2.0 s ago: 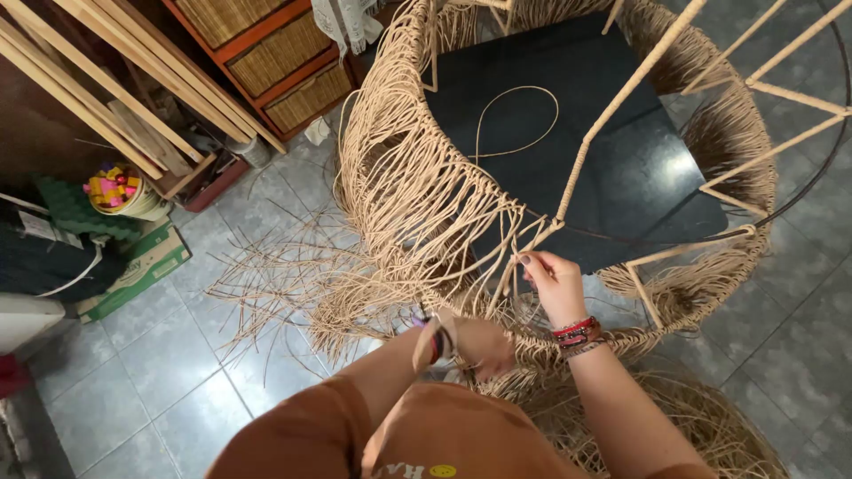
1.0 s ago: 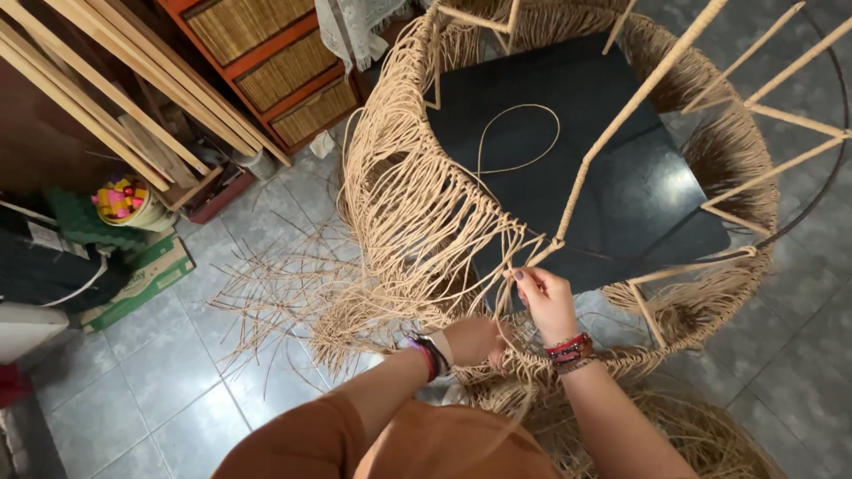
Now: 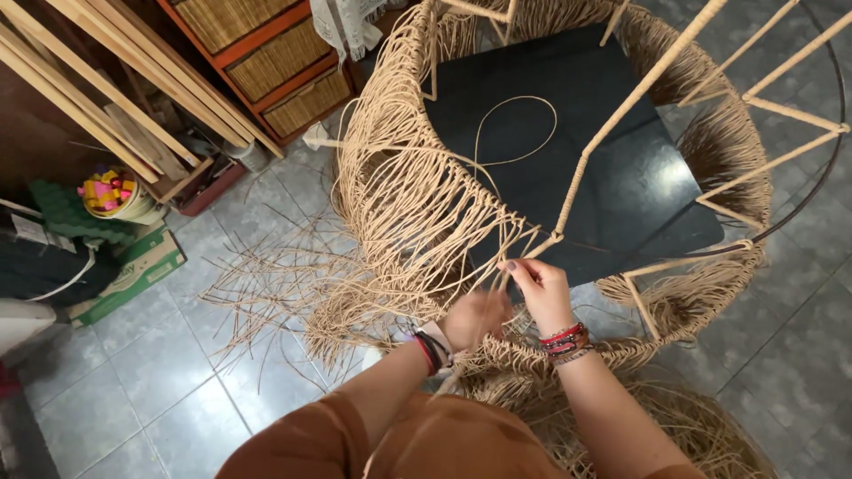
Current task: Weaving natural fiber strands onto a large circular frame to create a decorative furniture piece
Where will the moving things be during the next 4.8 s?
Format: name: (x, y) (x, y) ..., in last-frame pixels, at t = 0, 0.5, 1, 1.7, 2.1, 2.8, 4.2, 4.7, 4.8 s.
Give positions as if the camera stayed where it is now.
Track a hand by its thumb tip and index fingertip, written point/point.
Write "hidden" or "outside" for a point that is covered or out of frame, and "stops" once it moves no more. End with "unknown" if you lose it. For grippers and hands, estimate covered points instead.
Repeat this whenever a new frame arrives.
long tan fiber strand: (498, 282) (501, 279) (483, 286) (487, 269) (477, 253) (517, 243) (524, 239) (507, 259) (515, 261)
left hand: (498, 302)/(512, 299) (474, 373)/(471, 386) (460, 348)/(460, 350) (499, 294)/(491, 290) (472, 270)/(466, 279) (524, 194)/(525, 196) (521, 162)/(520, 169) (508, 267)/(506, 291) (510, 269)/(505, 295)
right hand: (506, 265)/(504, 263) (506, 264)/(501, 263) (502, 261)/(498, 262) (492, 260)/(483, 264) (479, 251)/(469, 259) (524, 275)/(517, 276) (523, 295)/(523, 307) (502, 318)/(489, 312) (501, 317)/(490, 325)

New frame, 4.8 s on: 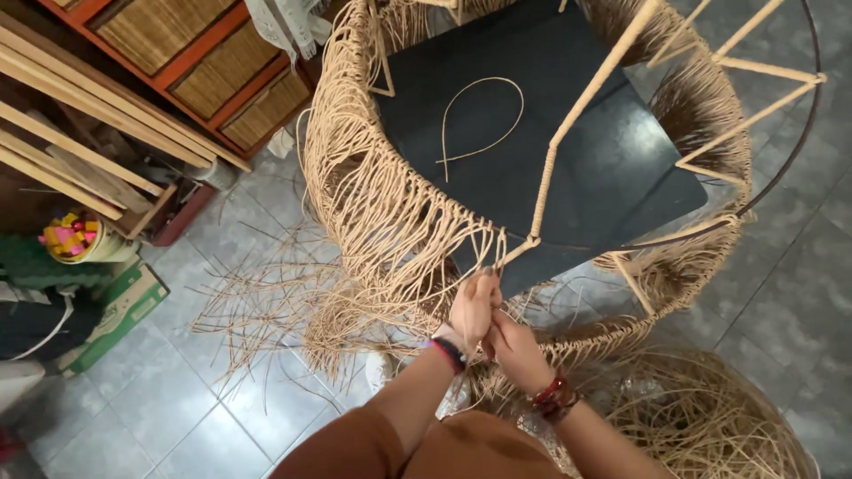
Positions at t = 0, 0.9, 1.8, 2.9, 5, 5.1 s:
long tan fiber strand: (495, 263) (437, 243) hidden hidden hidden hidden
left hand: (491, 274)/(489, 302) (426, 277)/(420, 286) (384, 293)/(386, 287) outside outside outside
right hand: (489, 322)/(479, 332) (479, 221)/(482, 213) (483, 285)/(483, 257) outside outside outside

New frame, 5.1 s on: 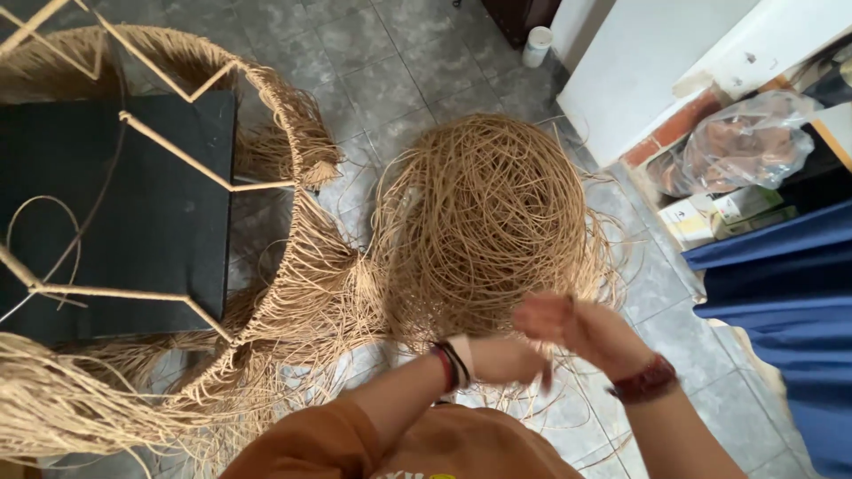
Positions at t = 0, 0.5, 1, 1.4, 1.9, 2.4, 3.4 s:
long tan fiber strand: (549, 349) (607, 319) (596, 292) (385, 334) (262, 365) outside (25, 384)
left hand: (548, 366)/(550, 376) (533, 321)/(540, 340) (525, 350)/(507, 354) (353, 296)/(378, 293) (189, 426)/(235, 393) outside/(114, 452) (61, 458)/(86, 420)
right hand: (565, 300)/(529, 299) (582, 312)/(539, 309) (549, 302)/(503, 309) (419, 337)/(413, 354) (297, 415)/(307, 427) outside (75, 426)/(106, 441)

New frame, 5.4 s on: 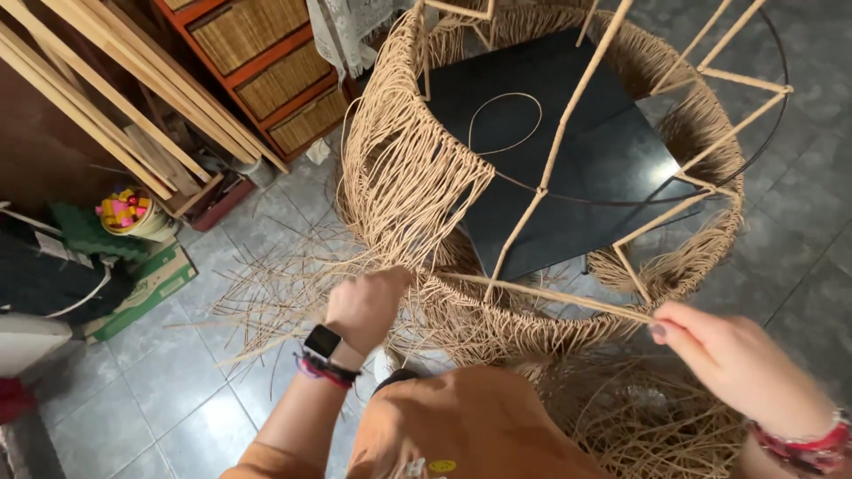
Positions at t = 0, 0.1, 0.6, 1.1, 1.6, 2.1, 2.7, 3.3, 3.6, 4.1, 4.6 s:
long tan fiber strand: (532, 290) (526, 316) (498, 311) (481, 293) (469, 300) (463, 292) (453, 241) (498, 172) (498, 168) (512, 210) (525, 198)
left hand: (416, 285)/(406, 276) (476, 326)/(462, 264) (446, 343)/(430, 280) (428, 333)/(404, 268) (429, 324)/(410, 278) (449, 306)/(438, 273) (408, 227)/(416, 227) (481, 218)/(496, 209) (504, 218)/(506, 181) (500, 250)/(496, 254) (519, 192)/(514, 183)
right hand: (657, 333)/(648, 339) (606, 339)/(600, 336) (580, 327)/(581, 333) (549, 311)/(552, 317) (533, 302)/(540, 313) (492, 297)/(488, 300) (502, 261)/(485, 248) (541, 176)/(521, 167) (519, 173)/(525, 176) (512, 234)/(498, 223) (524, 216)/(519, 212)

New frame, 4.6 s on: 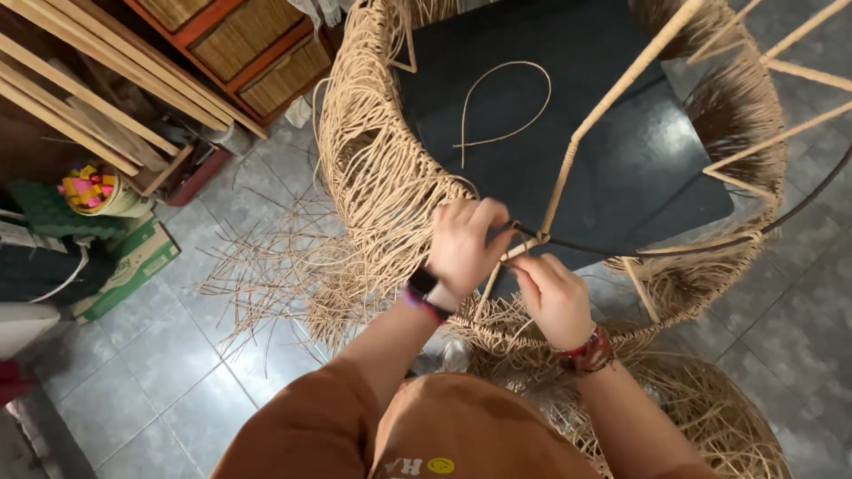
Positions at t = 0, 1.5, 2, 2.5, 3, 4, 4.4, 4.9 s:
long tan fiber strand: (516, 246) (489, 267) (486, 267) (482, 269) (482, 269) (485, 287) (487, 263) (485, 269)
left hand: (510, 237)/(504, 225) (490, 321)/(493, 335) (487, 300)/(497, 305) (491, 293)/(500, 300) (481, 314)/(484, 312) (474, 347)/(478, 363) (489, 292)/(489, 308) (475, 309)/(463, 320)
right hand: (514, 268)/(508, 264) (493, 263)/(488, 261) stops

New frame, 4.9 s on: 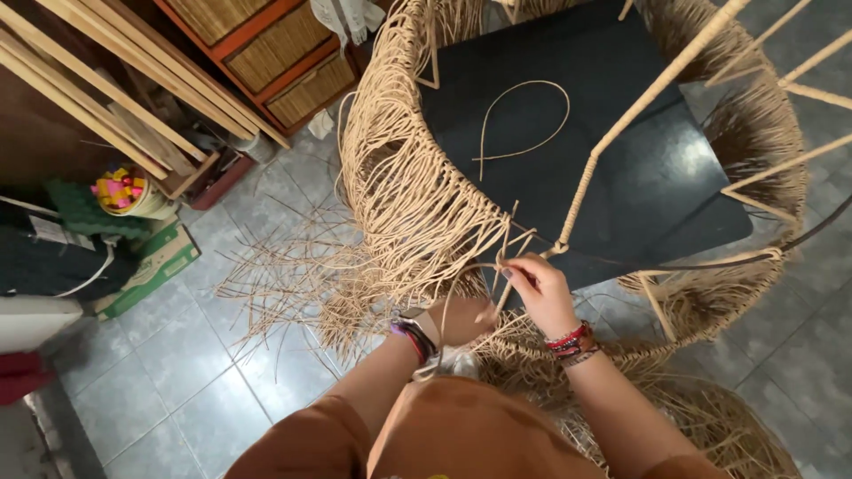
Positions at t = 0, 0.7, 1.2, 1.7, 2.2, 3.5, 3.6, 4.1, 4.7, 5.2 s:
long tan fiber strand: (501, 277) (502, 259) (522, 232) (521, 230) (528, 245) (515, 239) (519, 240) (519, 240) (443, 255) (510, 297)
left hand: (489, 317)/(477, 327) (512, 253)/(510, 253) (528, 183)/(523, 186) (518, 169)/(517, 171) (504, 219)/(515, 212) (485, 215)/(523, 237) (498, 216)/(524, 241) (518, 249)/(522, 266) (389, 290)/(391, 281) (552, 411)/(580, 404)
right hand: (504, 269)/(501, 265) (514, 272)/(504, 270) (525, 286)/(514, 276) (525, 302)/(515, 303) (518, 306)/(503, 303) (528, 237)/(525, 230) (529, 236)/(525, 231) (527, 233)/(521, 228) (507, 231)/(507, 216) (562, 445)/(576, 418)

